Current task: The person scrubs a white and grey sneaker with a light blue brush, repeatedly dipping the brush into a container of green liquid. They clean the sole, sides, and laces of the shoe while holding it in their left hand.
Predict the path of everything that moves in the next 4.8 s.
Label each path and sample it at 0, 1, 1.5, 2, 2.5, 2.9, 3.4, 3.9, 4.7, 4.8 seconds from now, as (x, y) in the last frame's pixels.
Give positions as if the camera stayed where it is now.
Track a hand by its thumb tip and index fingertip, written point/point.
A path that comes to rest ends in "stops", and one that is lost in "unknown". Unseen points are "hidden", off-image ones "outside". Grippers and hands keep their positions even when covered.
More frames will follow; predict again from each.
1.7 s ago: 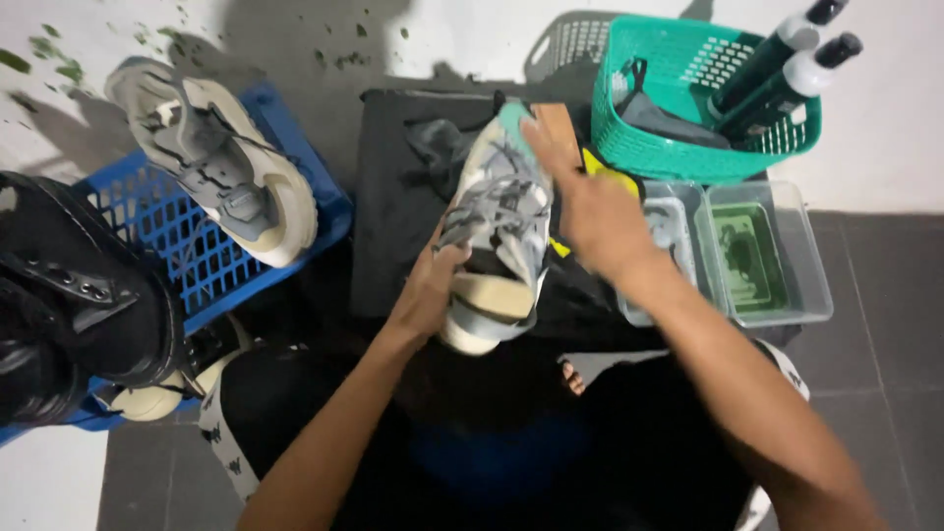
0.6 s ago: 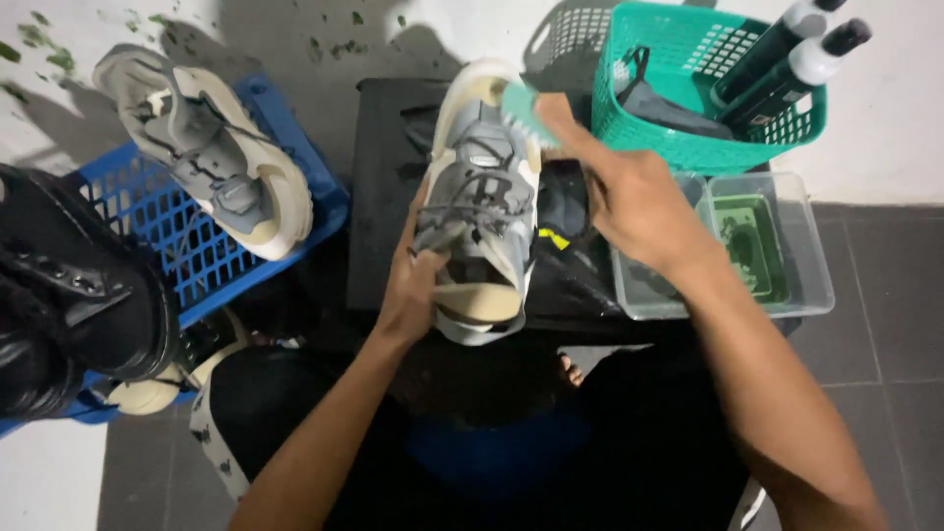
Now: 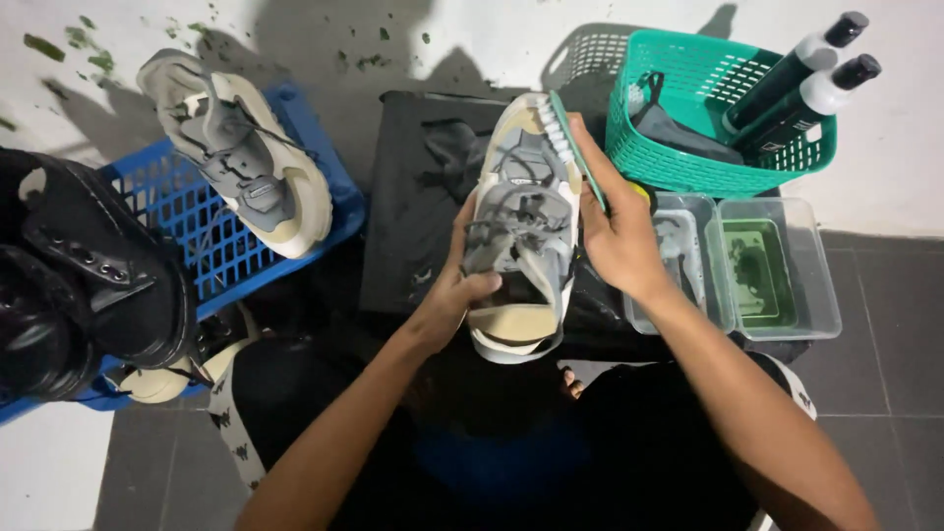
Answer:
white and grey sneaker: (524, 229) (508, 242) (509, 247) (512, 249) (514, 246) (520, 251) (518, 244) (515, 240) (507, 212) (521, 221)
light blue scrub brush: (565, 140) (693, 235) (690, 246) (701, 260) (567, 158) (544, 169) (560, 175) (563, 149) (570, 140) (568, 122)
left hand: (498, 278)/(470, 192) (479, 298)/(468, 212) (479, 303)/(471, 213) (480, 300)/(470, 218) (486, 303)/(467, 204) (515, 306)/(473, 209) (515, 302)/(474, 202) (506, 301)/(469, 200) (494, 265)/(447, 168) (498, 294)/(469, 176)
right hand: (591, 181)/(569, 115) (712, 261)/(712, 233) (715, 278)/(703, 242) (723, 292)/(719, 258) (596, 190)/(590, 144) (576, 187)/(576, 185) (590, 207)/(576, 184) (611, 193)/(582, 144) (615, 179)/(590, 140) (605, 172)/(586, 120)

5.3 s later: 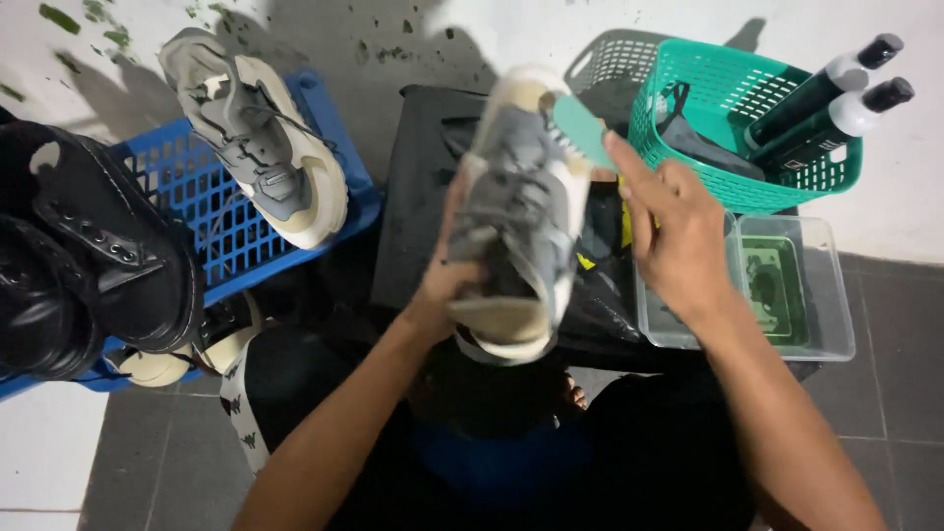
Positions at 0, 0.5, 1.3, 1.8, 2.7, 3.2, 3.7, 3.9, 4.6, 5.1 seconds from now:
white and grey sneaker: (518, 214) (519, 223) (511, 209) (523, 224) (508, 217) (500, 214) (530, 230) (532, 232) (469, 171) (499, 192)
light blue scrub brush: (584, 136) (568, 163) (570, 156) (572, 163) (702, 242) (753, 234) (568, 249) (571, 241) (572, 245) (560, 233)
left hand: (526, 285)/(478, 150) (497, 290)/(467, 163) (503, 259)/(460, 165) (467, 217)/(508, 197) (452, 212)/(492, 193) (459, 211)/(486, 189) (500, 187)/(471, 179) (525, 206)/(491, 175) (446, 191)/(419, 174) (458, 202)/(454, 186)
right hand: (628, 183)/(610, 136) (609, 216)/(590, 176) (617, 211)/(596, 168) (607, 224)/(590, 177) (732, 286)/(724, 248) (791, 263)/(791, 247) (610, 230)/(632, 252) (613, 220)/(650, 254) (614, 222)/(637, 245) (603, 213)/(619, 235)

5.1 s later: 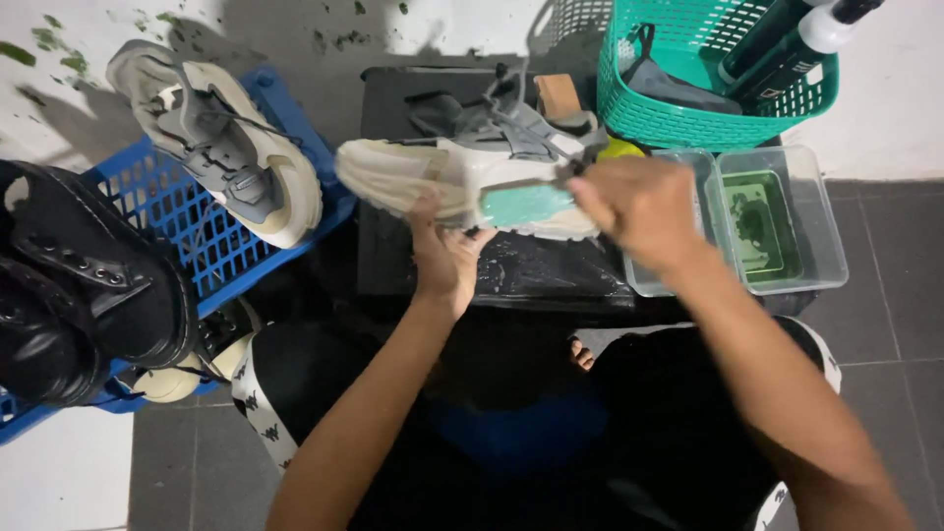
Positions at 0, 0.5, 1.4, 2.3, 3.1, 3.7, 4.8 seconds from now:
white and grey sneaker: (469, 170) (490, 178) (454, 173) (456, 165) (441, 168) (472, 189) (522, 235)
light blue scrub brush: (534, 204) (528, 213) (536, 250) (560, 190) (566, 213) (586, 151) (567, 129)
left hand: (425, 185)/(424, 169) (440, 180)/(440, 173) (422, 166)/(418, 157) (448, 159)/(400, 179) (400, 157)/(415, 152) (472, 189)/(420, 185) (536, 217)/(541, 157)
right hand: (573, 177)/(596, 199) (556, 186)/(582, 200) (557, 206)/(589, 229) (605, 165)/(620, 194) (592, 180)/(632, 216) (568, 189)/(587, 125) (576, 195)/(570, 164)

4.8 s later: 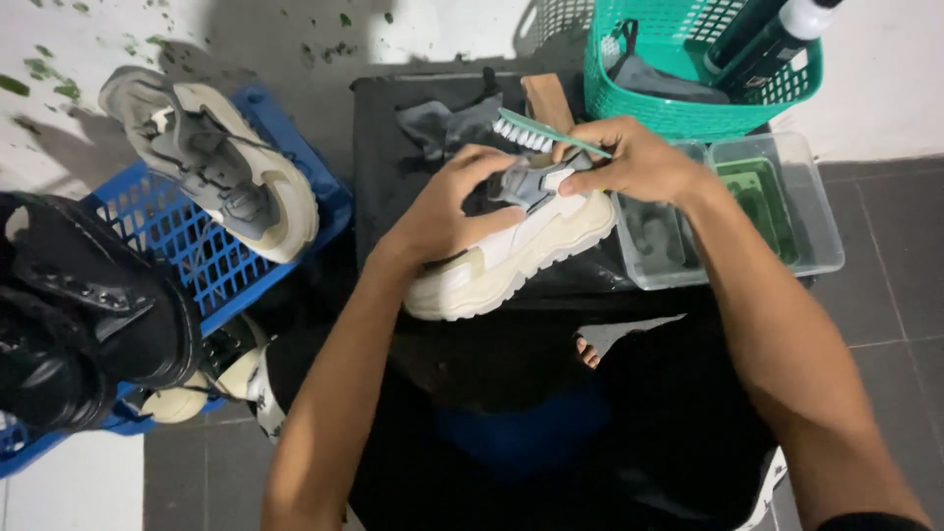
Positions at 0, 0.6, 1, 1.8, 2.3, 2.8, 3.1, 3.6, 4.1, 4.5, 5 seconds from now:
white and grey sneaker: (509, 239) (517, 232) (487, 217) (478, 223) (478, 230) (489, 238) (488, 237) (474, 236) stops
light blue scrub brush: (546, 133) (592, 80) (670, 131) (631, 169) (506, 221) (493, 227) (501, 212) (498, 233) (535, 170) (542, 170) (529, 193)
left hand: (521, 220)/(522, 162) (519, 173)/(511, 179) (457, 149)/(464, 160) (428, 153)/(445, 153) (430, 150)/(451, 146) (460, 151)/(466, 135) (450, 150)/(462, 138) (449, 146)/(473, 154) (451, 153)/(468, 156) (466, 156)/(474, 177) (481, 174)/(475, 177)
right hand: (559, 196)/(551, 166) (601, 118)/(599, 93) (700, 145)/(722, 171) (676, 187)/(691, 211) (531, 192)/(547, 209) (515, 201)/(556, 215) (524, 190)/(563, 211) (518, 201)/(552, 215) (576, 139)/(610, 176) (570, 137)/(600, 167) (544, 145)/(569, 167)

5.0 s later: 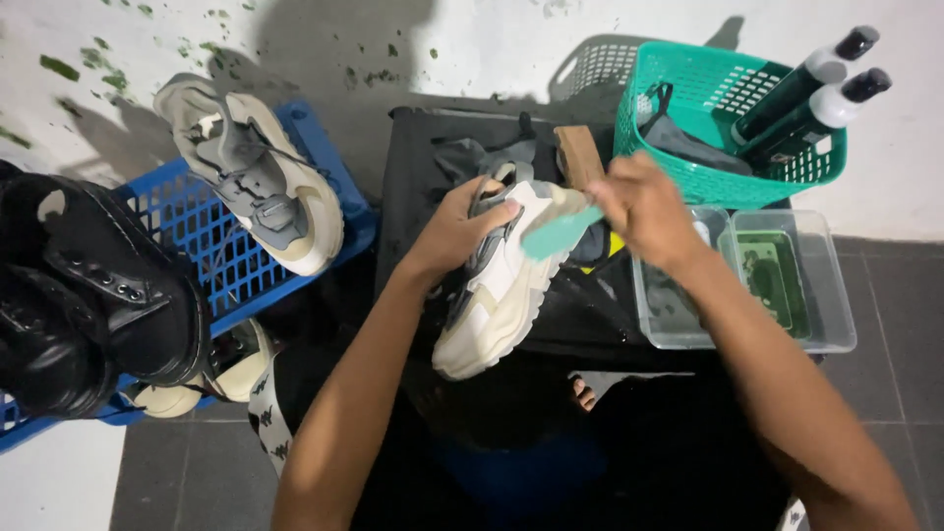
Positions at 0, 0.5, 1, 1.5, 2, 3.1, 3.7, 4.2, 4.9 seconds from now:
light blue scrub brush: (563, 232) (575, 192) (554, 216) (574, 236) (576, 220) (573, 208) (533, 268) (570, 221) (579, 200)
left hand: (519, 209)/(511, 210) (519, 213)/(518, 217) (505, 202)/(516, 218) (504, 203)/(512, 218) (495, 199)/(504, 209) (508, 204)/(498, 208) stops
right hand: (584, 188)/(605, 210) (620, 166)/(628, 200) (588, 176)/(616, 211) (605, 196)/(640, 231) (612, 186)/(643, 220) (608, 188)/(634, 206) (562, 225)/(593, 252) (607, 194)/(648, 217) (618, 176)/(645, 216)

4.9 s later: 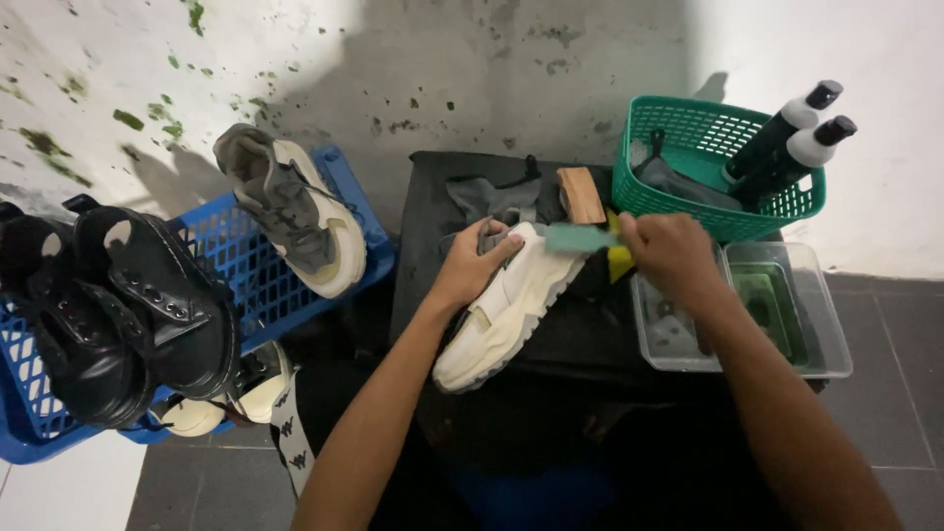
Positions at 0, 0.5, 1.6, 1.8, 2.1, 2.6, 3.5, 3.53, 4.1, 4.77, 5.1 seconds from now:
white and grey sneaker: (504, 302) (507, 304) (506, 310) (509, 308) (508, 308) (507, 305) (503, 306) (502, 301) (505, 302) (509, 302) (530, 276)
light blue scrub brush: (584, 239) (595, 232) (580, 252) (588, 240) (585, 242) (571, 255) (566, 267) (565, 263) (560, 272) (567, 264) (606, 211)
left hand: (522, 238)/(512, 241) (524, 239)/(512, 242) (526, 243)/(516, 250) (529, 243)/(519, 251) (526, 242)/(515, 251) (529, 240)/(519, 246) (527, 240)/(519, 247) (528, 239)/(519, 246) (531, 234)/(521, 240) (533, 235)/(523, 237) (548, 238)/(535, 219)
right hand: (620, 218)/(646, 255) (634, 214)/(659, 251) (606, 241)/(640, 272) (622, 224)/(654, 261) (619, 225)/(648, 263) (609, 237)/(636, 272) (604, 235)/(635, 278) (607, 232)/(637, 272) (596, 241)/(631, 275) (604, 235)/(630, 267) (644, 207)/(660, 257)

